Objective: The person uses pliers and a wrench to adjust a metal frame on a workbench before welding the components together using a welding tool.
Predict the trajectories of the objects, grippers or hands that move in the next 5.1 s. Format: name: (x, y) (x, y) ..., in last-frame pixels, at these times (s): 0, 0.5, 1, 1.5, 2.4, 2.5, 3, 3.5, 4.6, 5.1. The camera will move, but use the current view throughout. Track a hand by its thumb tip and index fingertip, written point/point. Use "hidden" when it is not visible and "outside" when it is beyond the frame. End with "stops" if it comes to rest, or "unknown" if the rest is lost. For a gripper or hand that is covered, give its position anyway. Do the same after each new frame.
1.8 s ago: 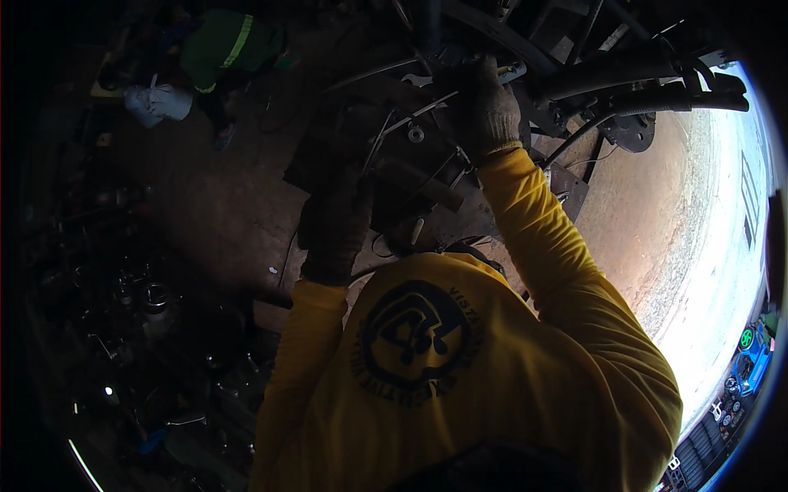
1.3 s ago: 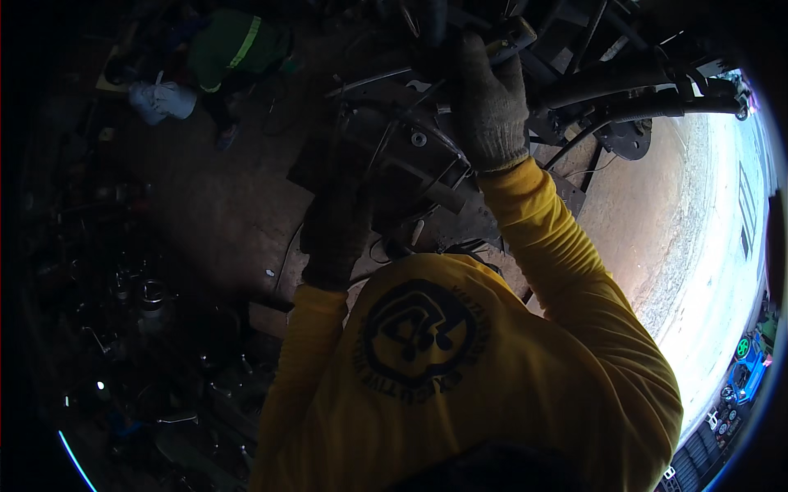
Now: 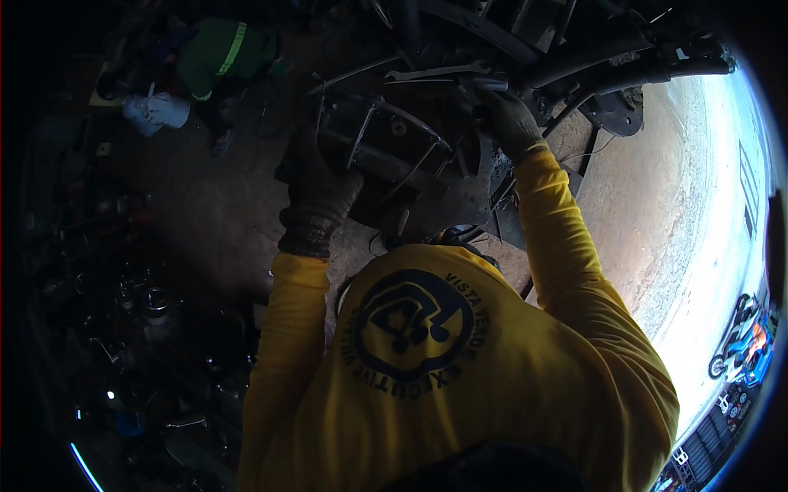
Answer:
left hand: (351, 172)/(318, 124) (352, 172)/(319, 127) (350, 171)/(315, 125) (347, 158)/(316, 119) (331, 163)/(314, 124) (331, 163)/(313, 121) (325, 160)/(296, 115) (330, 171)/(296, 120) (343, 179)/(313, 127) (343, 186)/(307, 131)
right hand: (474, 95)/(472, 92) (430, 202)/(446, 172) (420, 212)/(428, 184) (415, 202)/(422, 169) (419, 197)/(415, 155) (419, 197)/(415, 156) (417, 201)/(419, 158) (415, 203)/(422, 163) (430, 182)/(442, 163) (433, 177)/(440, 170)

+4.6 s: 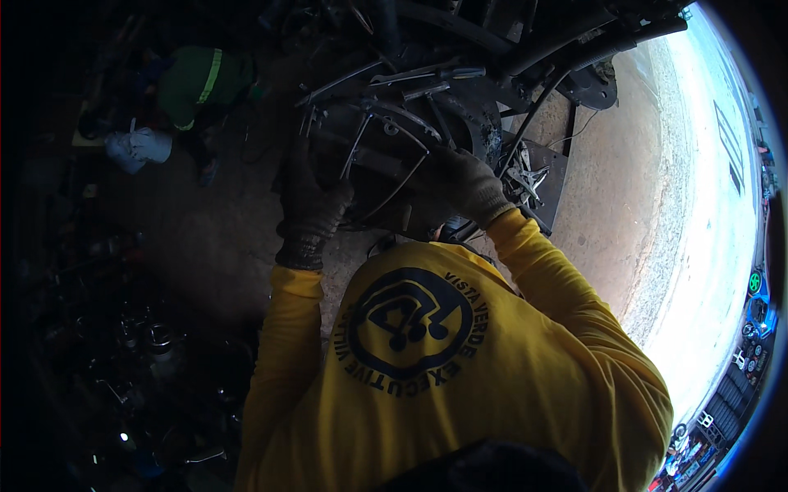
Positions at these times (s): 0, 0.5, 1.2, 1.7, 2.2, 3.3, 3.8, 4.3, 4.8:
curved metal rod frame: (369, 154) (365, 153) (374, 149) (369, 166) (353, 177) (436, 178) (446, 133) (473, 110) (509, 135)
left hand: (343, 181)/(308, 133) (344, 188)/(304, 136) (367, 197)/(332, 137) (336, 194)/(301, 139) (289, 201)/(255, 157) (366, 219)/(344, 166) (414, 172)/(416, 146) (439, 143)/(448, 134) (463, 159)/(481, 147)
right hand: (428, 176)/(436, 157) (430, 171)/(435, 164) (453, 187)/(452, 179) (446, 202)/(441, 186) (450, 193)/(460, 160) (508, 224)/(489, 201) (589, 209)/(552, 185) (541, 230)/(520, 207) (521, 239)/(512, 210)

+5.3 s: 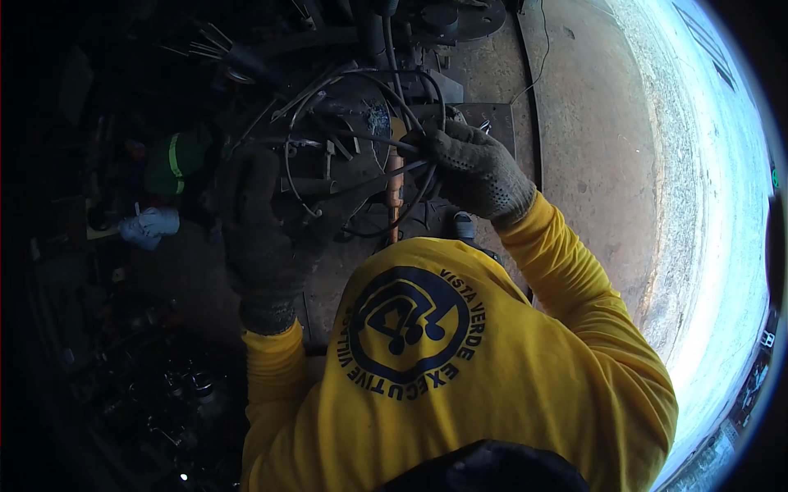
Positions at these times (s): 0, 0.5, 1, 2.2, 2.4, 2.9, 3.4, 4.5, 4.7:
curved metal rod frame: (363, 148) (353, 165) (338, 153) (303, 174) (301, 175) (289, 185) (291, 186) (331, 261) (340, 270)
welding electrode holder with cable: (388, 6) (388, 6) (388, 6) (388, 6) (388, 6) outside outside (475, 159) (445, 175)
left hand: (333, 204)/(279, 152) (362, 214)/(323, 146) (357, 210)/(308, 152) (327, 224)/(266, 177) (327, 219)/(266, 176) (321, 222)/(262, 190) (321, 223)/(275, 186) (378, 282)/(311, 286) (382, 286)/(322, 296)
right hand: (435, 130)/(408, 137) (443, 150)/(409, 156) (437, 136)/(394, 147) (453, 46)/(430, 46) (428, 3)/outside outside (481, 4)/outside (483, 193)/(476, 173) (464, 197)/(455, 176)

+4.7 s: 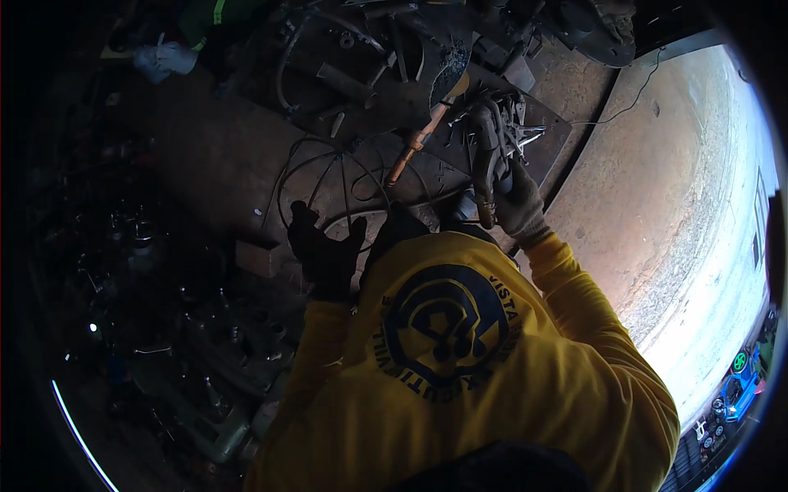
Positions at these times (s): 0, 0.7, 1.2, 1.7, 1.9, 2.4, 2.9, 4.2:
welding electrode holder with cable: (489, 154) (478, 110) (452, 115) (449, 115) (456, 114) (476, 111) (475, 104) (486, 106)
left hand: (363, 221)/(299, 202) (365, 209)/(305, 187) (359, 209)/(304, 184) (359, 209)/(304, 183) (359, 209)/(304, 186) stops
right hand: (490, 182)/(493, 159) (491, 127)/(500, 124) (480, 122)/(478, 120) (482, 122)/(480, 123) (482, 122)/(482, 119) (488, 121)/(491, 119) (487, 118)/(492, 117) (490, 137)/(496, 121)

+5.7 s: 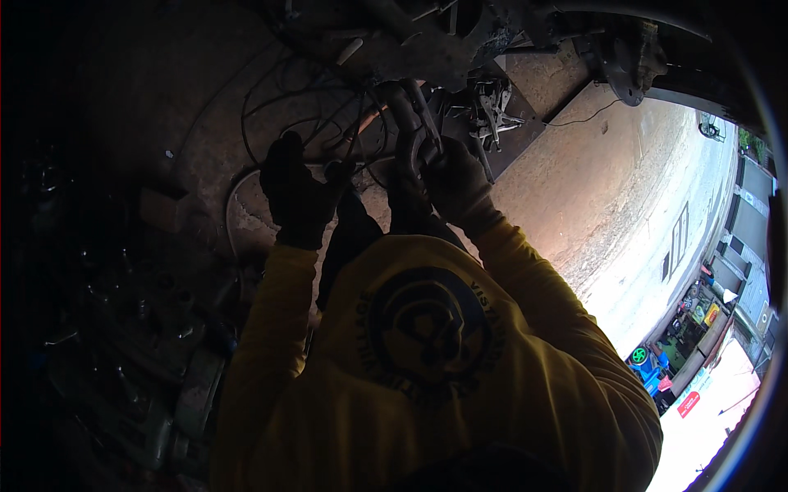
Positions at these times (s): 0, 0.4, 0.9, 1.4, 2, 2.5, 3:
right hand: (424, 166)/(434, 138) (423, 166)/(422, 142) (425, 169)/(424, 138) (429, 168)/(436, 142) (424, 165)/(432, 139) (420, 168)/(424, 141) (422, 160)/(416, 146)

